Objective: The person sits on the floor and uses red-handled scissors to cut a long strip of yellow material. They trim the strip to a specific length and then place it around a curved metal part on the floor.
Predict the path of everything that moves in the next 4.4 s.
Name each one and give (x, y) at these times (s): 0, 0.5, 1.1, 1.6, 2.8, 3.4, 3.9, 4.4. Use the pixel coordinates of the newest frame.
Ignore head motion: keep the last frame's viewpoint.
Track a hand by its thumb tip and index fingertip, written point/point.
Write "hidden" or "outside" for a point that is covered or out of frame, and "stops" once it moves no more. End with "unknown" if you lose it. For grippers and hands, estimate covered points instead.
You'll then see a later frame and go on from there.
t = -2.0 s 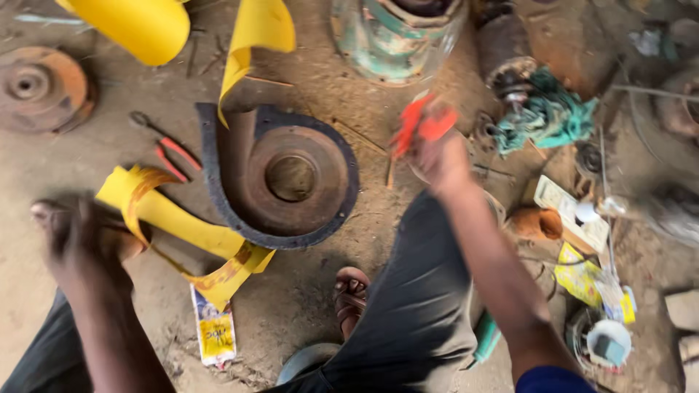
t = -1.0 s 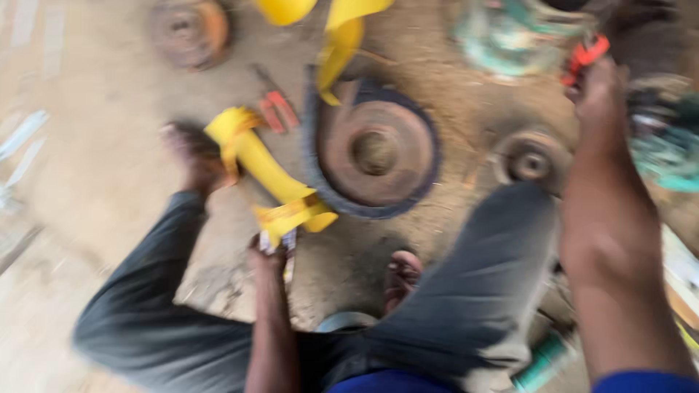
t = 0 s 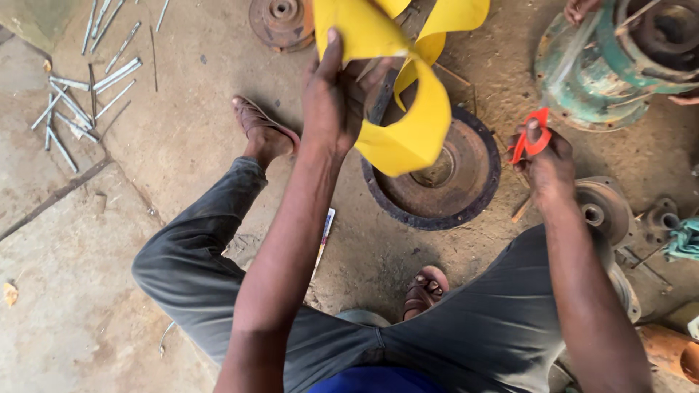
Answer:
red-handled scissors: (543, 109) (651, 105) (617, 98) (585, 86) (673, 100) (650, 90) (634, 88) (616, 92)
rust-stained yellow strip: (388, 71) (309, 150) (316, 133) (315, 130) (316, 141) (298, 169) (298, 165) (297, 172)
left hand: (331, 34)/(356, 24) (263, 31)/(292, 19) (336, 51)/(314, 44) (386, 52)/(382, 77) (406, 194)/(423, 150) (319, 162)/(291, 162) (312, 179)/(281, 164) (315, 182)/(310, 172)
right hand: (535, 122)/(521, 133) (645, 119)/(600, 123) (621, 113)/(579, 118) (589, 98)/(552, 103) (686, 112)/(629, 110) (666, 104)/(619, 110) (612, 107)/(601, 115) (596, 110)/(590, 117)

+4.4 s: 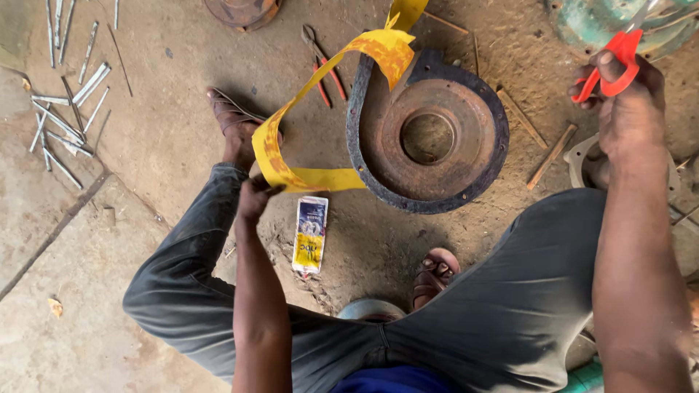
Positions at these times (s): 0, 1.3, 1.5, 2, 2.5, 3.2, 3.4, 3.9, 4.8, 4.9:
red-handled scissors: (631, 31) (604, 45) (596, 39) (637, 30) (680, 56) outside (652, 87) (508, 94) (372, 215) (371, 228)
rust-stained yellow strip: (278, 164) (308, 185) (311, 191) (324, 199) (353, 230) (342, 239) (353, 251) (307, 222) (277, 228) (271, 228)
left hand: (289, 180)/(285, 168) (311, 214)/(311, 209) (307, 219)/(305, 216) (314, 226)/(313, 220) (358, 273)/(362, 244) (337, 273)/(342, 265) (337, 285)/(343, 271) (251, 268)/(258, 260) (239, 253)/(241, 247) (234, 249)/(234, 254)
right hand: (606, 59)/(599, 67) (619, 37)/(590, 47) (606, 41)/(579, 50) (635, 36)/(593, 54) unknown

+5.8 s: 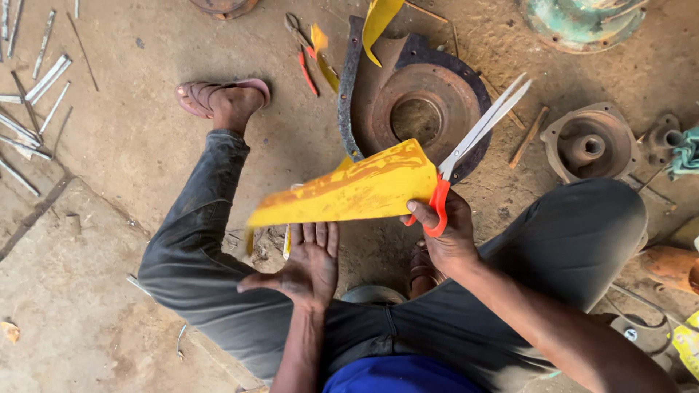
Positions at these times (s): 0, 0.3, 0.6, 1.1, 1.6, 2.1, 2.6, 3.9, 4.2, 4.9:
red-handled scissors: (447, 172) (456, 189) (474, 214) (470, 198) (471, 194) (431, 211) (393, 249) (356, 244) (352, 247) (351, 239)
rust-stained yellow strip: (344, 191) (337, 203) (335, 204) (276, 191) (220, 178) (169, 167) (191, 178) (240, 191) (241, 193) (254, 192)
left hand: (239, 283)/(296, 208) (357, 227)/(355, 212) (387, 231)/(391, 218) unknown
right hand: (414, 207)/(415, 191) (418, 229)/(422, 208) (436, 257)/(437, 234) (459, 231)/(442, 229) (461, 225)/(443, 228) (429, 244)/(414, 250) (410, 272)/(415, 271) (376, 263)/(393, 268) (374, 264)/(388, 274) (369, 256)/(384, 266)

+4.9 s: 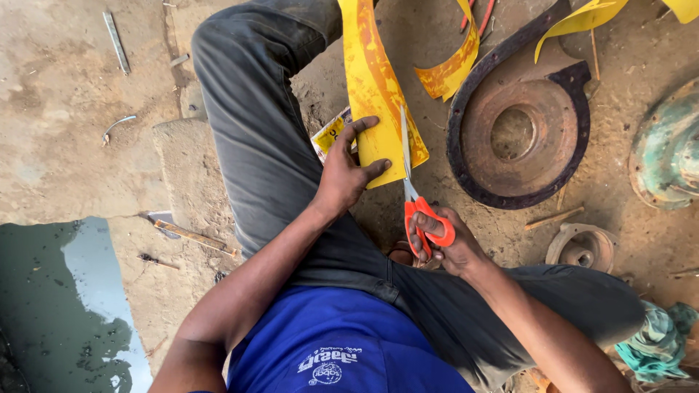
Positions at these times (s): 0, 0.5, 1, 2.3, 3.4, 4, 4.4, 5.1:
red-handled scissors: (410, 189) (409, 178) (409, 184) (408, 179) (386, 160) (384, 151) (385, 152) (391, 129)
rust-stained yellow strip: (371, 71) (368, 70) (364, 63) (360, 35) (367, 46) (384, 21) (382, 32) (386, 40)
left hand: (389, 163)/(376, 121) (377, 134)/(364, 99) (372, 101)/(365, 63) (362, 91)/(348, 32) (361, 108)/(355, 45) (369, 54)/(363, 7) (367, 66)/(359, 16) (375, 75)/(371, 24)
right hand: (418, 216)/(414, 232) (419, 203)/(418, 216) (419, 212)/(420, 224) (411, 203)/(409, 217) (390, 182)/(391, 198) (387, 175)/(371, 188) (385, 172)/(372, 185) (392, 146)/(374, 161)

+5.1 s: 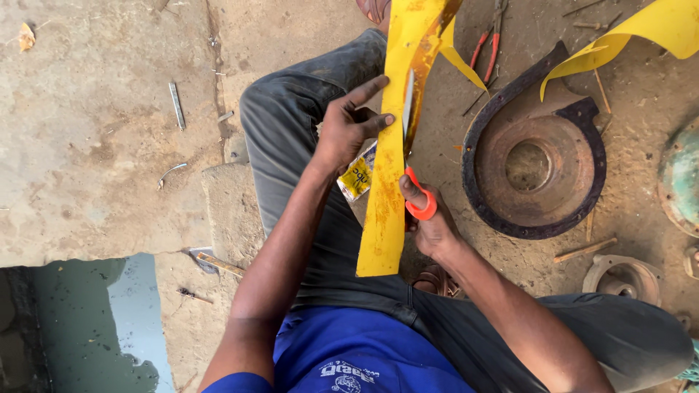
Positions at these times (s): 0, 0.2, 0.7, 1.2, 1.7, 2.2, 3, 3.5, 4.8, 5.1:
red-handled scissors: (407, 165) (405, 166) (402, 165) (406, 158) (408, 155) (397, 158) (392, 167) (402, 166) (405, 163) (396, 161)
rust-stained yellow strip: (400, 93) (397, 96) (399, 93) (403, 94) (413, 87) (407, 63) (394, 76) (402, 86) (398, 78) (390, 71)
left hand: (392, 121)/(387, 81) (387, 93)/(387, 64) (391, 89)/(388, 52) (392, 104)/(390, 66) (392, 102)/(391, 69) (389, 82)/(389, 60) (380, 96)/(378, 73) (390, 97)/(387, 72) (392, 111)/(388, 82) (388, 82)/(387, 51)
right hand: (409, 180)/(394, 195) (407, 180)/(394, 196) (403, 180)/(390, 193) (404, 178)/(388, 187) (397, 176)/(385, 177) (383, 185)/(394, 211) (380, 189)/(383, 213) (395, 184)/(381, 200) (400, 176)/(390, 189) (388, 175)/(380, 196)

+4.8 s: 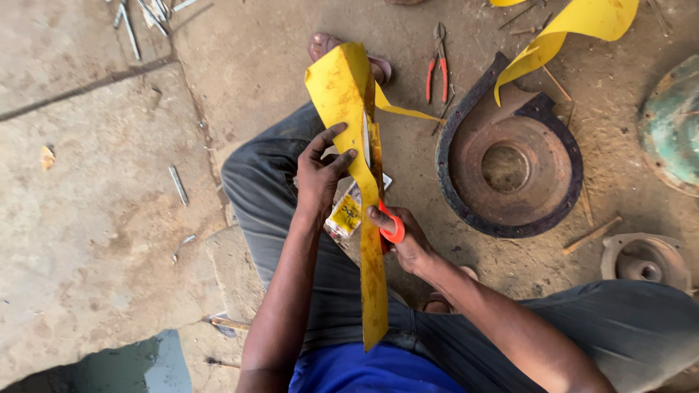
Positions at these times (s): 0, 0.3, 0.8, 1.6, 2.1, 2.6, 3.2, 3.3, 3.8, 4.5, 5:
red-handled scissors: (378, 196) (368, 198) (363, 194) (365, 177) (360, 169) (350, 160) (356, 168) (351, 175) (346, 182) (349, 175) (345, 173)
rust-stained yellow strip: (352, 126) (343, 121) (336, 126) (339, 130) (337, 123) (333, 126) (333, 135) (328, 142) (324, 152) (326, 163) (323, 173)
left hand: (353, 155)/(344, 130) (343, 132)/(336, 106) (338, 136)/(329, 111) (345, 140)/(334, 115) (343, 143)/(333, 118) (333, 134)/(315, 106) (335, 102)/(323, 75) (327, 110)/(319, 89) (326, 119)/(318, 97) (323, 132)/(318, 110) (323, 147)/(319, 125)
right hand: (374, 210)/(372, 223) (363, 212)/(364, 232) (360, 206)/(357, 225) (366, 187)/(355, 207) (364, 181)/(359, 198) (351, 174)/(347, 191) (352, 182)/(348, 187) (348, 192)/(348, 205) (342, 195)/(344, 212) (350, 190)/(345, 213) (344, 187)/(333, 208)

